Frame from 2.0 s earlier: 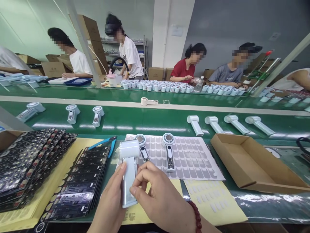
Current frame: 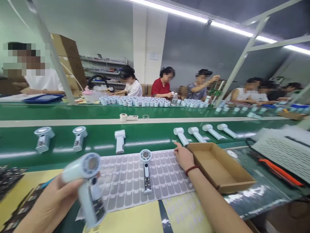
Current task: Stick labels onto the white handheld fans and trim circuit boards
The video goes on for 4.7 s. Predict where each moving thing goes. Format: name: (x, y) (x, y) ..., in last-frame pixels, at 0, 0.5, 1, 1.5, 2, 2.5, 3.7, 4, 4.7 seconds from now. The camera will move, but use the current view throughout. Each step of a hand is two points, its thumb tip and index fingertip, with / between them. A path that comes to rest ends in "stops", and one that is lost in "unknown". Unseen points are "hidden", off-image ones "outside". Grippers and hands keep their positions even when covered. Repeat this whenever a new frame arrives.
white handheld fan: (105, 188) (87, 207) (96, 212) (92, 216) (91, 223) outside (109, 196) (119, 184) (127, 156)
gray label sticker: hidden (164, 160) outside outside outside hidden hidden hidden hidden
right hand: (174, 151)/(174, 146) (168, 160)/(168, 149) outside/(113, 198) outside/(109, 197) outside/(116, 182) outside (116, 217)/(114, 224) (105, 229)/(127, 173) (182, 165)/(178, 152)

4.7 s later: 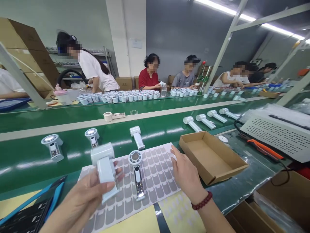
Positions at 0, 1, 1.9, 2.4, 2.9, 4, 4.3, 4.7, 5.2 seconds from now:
white handheld fan: (105, 170) (121, 146) stops
white handheld fan: (93, 137) (96, 138) (88, 228) outside hidden outside outside outside (75, 191)
left hand: (118, 179)/(115, 162) (101, 135)/(100, 137) (87, 217)/(87, 219) (81, 220)/(78, 226) unknown
right hand: (175, 160)/(170, 147) (174, 153)/(171, 145) outside outside outside/(87, 221) outside outside outside (149, 173)/(146, 165)

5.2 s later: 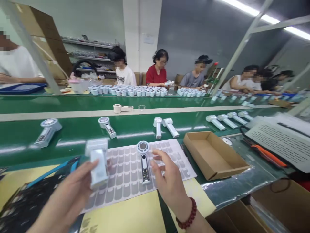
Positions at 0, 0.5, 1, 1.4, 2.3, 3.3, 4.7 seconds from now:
white handheld fan: (98, 162) (118, 141) (127, 132) stops
white handheld fan: (107, 127) (107, 127) (112, 127) (103, 148) (89, 208) (62, 223) hidden
gray label sticker: hidden hidden (176, 150) (177, 153) outside outside hidden
right hand: (156, 160)/(153, 153) (184, 157)/(178, 148) (181, 154)/(179, 147) (179, 152)/(180, 143) outside/(98, 198) (102, 210)/(103, 210) (102, 219)/(98, 225)

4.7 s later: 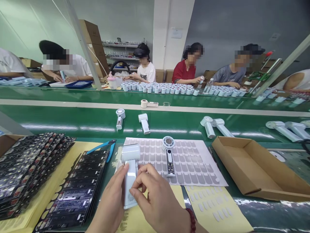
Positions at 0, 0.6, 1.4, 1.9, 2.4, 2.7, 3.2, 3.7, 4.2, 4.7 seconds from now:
white handheld fan: (120, 118) (120, 118) (126, 116) (120, 148) (122, 177) (124, 180) (118, 181) (121, 185) (107, 190) (108, 193)
gray label sticker: hidden hidden hidden hidden (187, 168) (132, 215) (119, 206) (121, 204) hidden hidden
right hand: (135, 192)/(133, 196) (208, 159)/(207, 147) (212, 166)/(208, 155) (213, 164)/(209, 156) (194, 170)/(197, 160) (134, 207)/(145, 183) (125, 203)/(134, 182) (122, 207)/(132, 176) (131, 200)/(130, 203) (130, 206)/(130, 210)

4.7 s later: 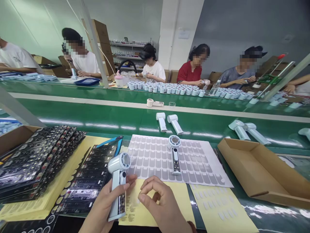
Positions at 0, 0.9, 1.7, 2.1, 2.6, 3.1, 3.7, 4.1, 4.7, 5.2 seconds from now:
white handheld fan: (119, 184) (147, 165) (141, 114) (151, 118) stops
white handheld fan: (175, 153) (175, 153) (175, 153) (175, 151) (166, 151) (135, 168) (127, 172) (132, 173) (130, 174) (129, 175)
gray label sticker: hidden hidden hidden hidden hidden hidden (219, 180) (157, 203) (132, 194) (131, 194)
left hand: (131, 180)/(131, 174) (142, 161)/(145, 157) (141, 117)/(138, 112) (181, 154)/(170, 158) (173, 153)/(168, 155) (146, 166)/(143, 159) (131, 168)/(137, 166) (134, 166)/(138, 164) (135, 165)/(135, 165) (134, 166)/(133, 167)
right hand: (138, 198)/(139, 201) (152, 182)/(148, 187) (225, 181)/(221, 167) (220, 164)/(216, 154) (223, 172)/(222, 159) (224, 176)/(219, 164) (224, 176)/(225, 167) (165, 192)/(169, 171) (137, 196)/(142, 172) (134, 196)/(139, 171)

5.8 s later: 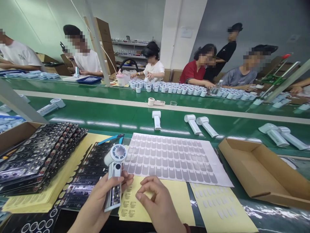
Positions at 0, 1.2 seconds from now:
right hand: (138, 193)/(137, 197) (140, 187)/(142, 189)

